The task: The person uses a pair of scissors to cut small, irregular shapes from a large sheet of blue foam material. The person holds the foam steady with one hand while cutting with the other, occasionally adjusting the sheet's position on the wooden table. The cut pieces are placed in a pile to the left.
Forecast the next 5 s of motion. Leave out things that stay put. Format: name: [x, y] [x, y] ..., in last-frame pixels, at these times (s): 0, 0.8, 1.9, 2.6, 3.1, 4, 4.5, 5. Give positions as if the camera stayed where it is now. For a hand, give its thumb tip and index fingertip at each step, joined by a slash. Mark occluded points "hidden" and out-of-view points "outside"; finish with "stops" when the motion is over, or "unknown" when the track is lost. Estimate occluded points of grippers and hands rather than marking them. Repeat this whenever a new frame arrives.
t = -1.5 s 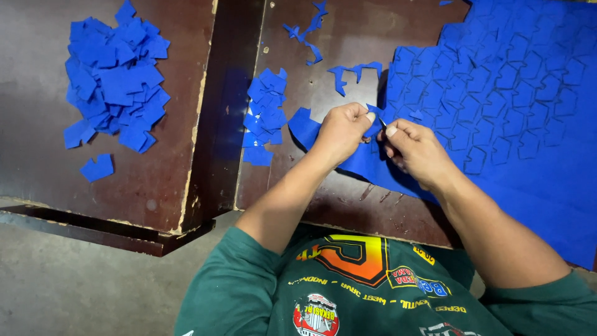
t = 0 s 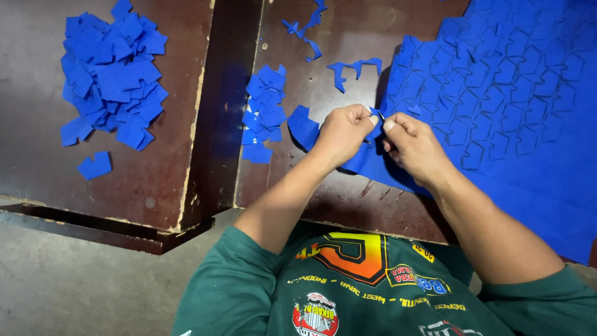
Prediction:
small scissors with red handles: [384, 123] [390, 150] [470, 87] [466, 79] [462, 89] [445, 106] [439, 106] [439, 109]
large blue foam sheet: [499, 110] [506, 123] [480, 138] stops
small blue foam piece: [375, 121] [405, 93] [435, 98] [434, 74] [434, 89] [430, 89] [426, 88] [419, 87]
left hand: [372, 123]/[372, 128] [411, 79]/[413, 88] [433, 102]/[445, 82] [424, 80]/[427, 76] [430, 95]/[435, 86] [426, 92]/[431, 89] [429, 92]/[427, 93] [421, 85]/[421, 83]
right hand: [386, 122]/[381, 134] [389, 144]/[390, 167] [445, 94]/[458, 74] [463, 86]/[456, 68] [445, 95]/[457, 76] [446, 109]/[437, 97] [448, 104]/[431, 98] [448, 106]/[440, 91]

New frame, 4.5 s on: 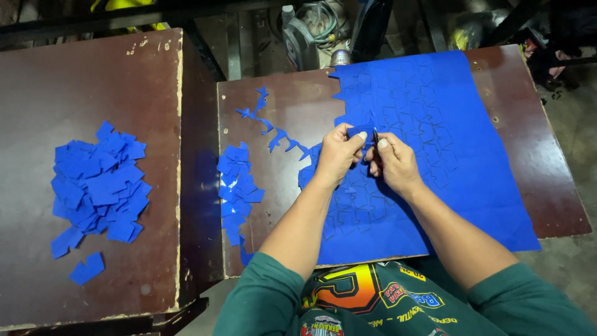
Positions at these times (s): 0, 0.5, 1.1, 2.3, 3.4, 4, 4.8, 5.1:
left hand: [364, 136]/[363, 136] [357, 132]/[356, 130] [355, 127]/[354, 130] [357, 129]/[355, 131] stops

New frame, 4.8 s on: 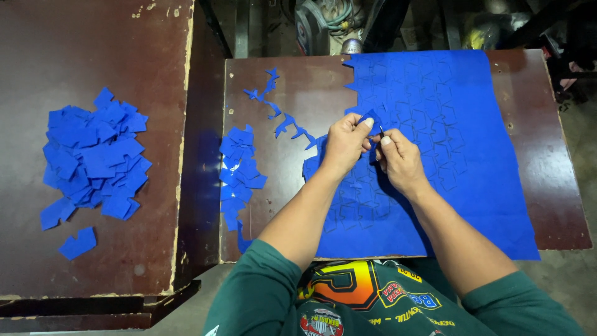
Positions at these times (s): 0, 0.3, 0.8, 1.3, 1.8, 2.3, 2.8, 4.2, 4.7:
small scissors with red handles: [382, 136] [384, 135] [383, 135] [382, 135] [384, 134] [385, 135] [387, 133] [416, 136] [384, 139]
small blue foam piece: [372, 121] [374, 123] [373, 123] [373, 122] [375, 125] [376, 125] [378, 128] [387, 149] [369, 115]
left hand: [371, 122]/[372, 128] [373, 124]/[374, 129] [373, 123]/[374, 128] [373, 124]/[374, 129] [375, 126]/[376, 132] [374, 127]/[376, 132] [378, 132]/[379, 137] [382, 146]/[383, 138] [361, 121]/[364, 120]
right hand: [385, 138]/[374, 141] [387, 140]/[376, 144] [387, 138]/[375, 142] [386, 138]/[377, 142] [388, 137]/[378, 144] [388, 137]/[380, 147] [392, 136]/[381, 144] [402, 130]/[405, 125] [387, 140]/[373, 130]

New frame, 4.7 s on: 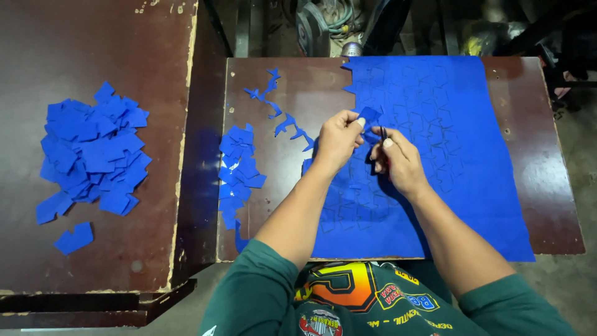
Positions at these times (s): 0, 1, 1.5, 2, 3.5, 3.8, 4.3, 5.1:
small scissors with red handles: [383, 140] [377, 137] [377, 137] [378, 137] [378, 139] [378, 139] [402, 136] [384, 142]
small blue foam piece: [369, 117] [378, 122] [377, 122] [378, 122] [377, 123] [377, 123] [382, 135] [373, 123]
left hand: [361, 122]/[364, 121] [368, 125]/[369, 122] [369, 126]/[370, 122] [369, 126]/[370, 123] [369, 124]/[369, 124] [369, 125]/[369, 125] [376, 142]/[379, 133] [370, 125]/[368, 126]
right hand: [386, 141]/[373, 131] [380, 140]/[370, 142] [380, 140]/[371, 142] [380, 138]/[370, 142] [381, 139]/[370, 145] [383, 139]/[372, 145] [386, 142]/[386, 137] [385, 141]/[372, 138]

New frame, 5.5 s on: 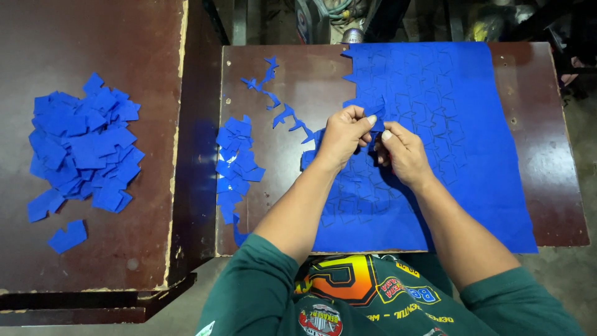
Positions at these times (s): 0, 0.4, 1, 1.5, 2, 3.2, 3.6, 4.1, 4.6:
left hand: [373, 118]/[371, 119] [373, 118]/[371, 119] [370, 117]/[368, 117] [362, 115]/[359, 112] [371, 120]/[371, 114] [371, 120]/[373, 122] stops

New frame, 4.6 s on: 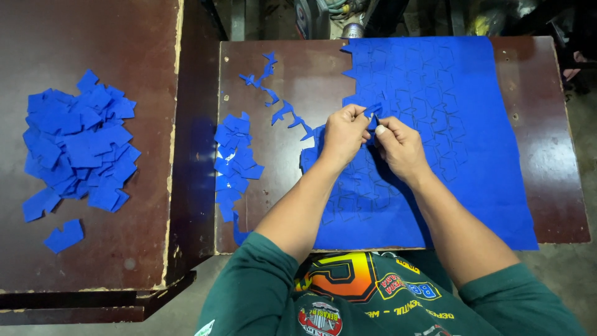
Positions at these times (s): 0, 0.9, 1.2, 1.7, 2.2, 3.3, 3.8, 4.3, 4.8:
small scissors with red handles: [378, 126] [396, 125] [385, 129] [388, 128] [377, 127] stops
small blue foam piece: [373, 112] [377, 117] [369, 125] [366, 112] [375, 115] [367, 118] [370, 119] stops
left hand: [367, 118]/[374, 117] [374, 124]/[374, 114] [375, 129]/[378, 120] [364, 108]/[362, 103] [369, 116]/[369, 110] [365, 113]/[369, 111] [369, 115]/[371, 111] [372, 118]/[374, 114] [374, 118]/[376, 114]
right hand: [381, 128]/[371, 129] [379, 130]/[383, 126] [373, 137]/[374, 132] [393, 125]/[382, 119] [381, 128]/[371, 130] [379, 127]/[369, 129] [381, 127]/[371, 129] stops

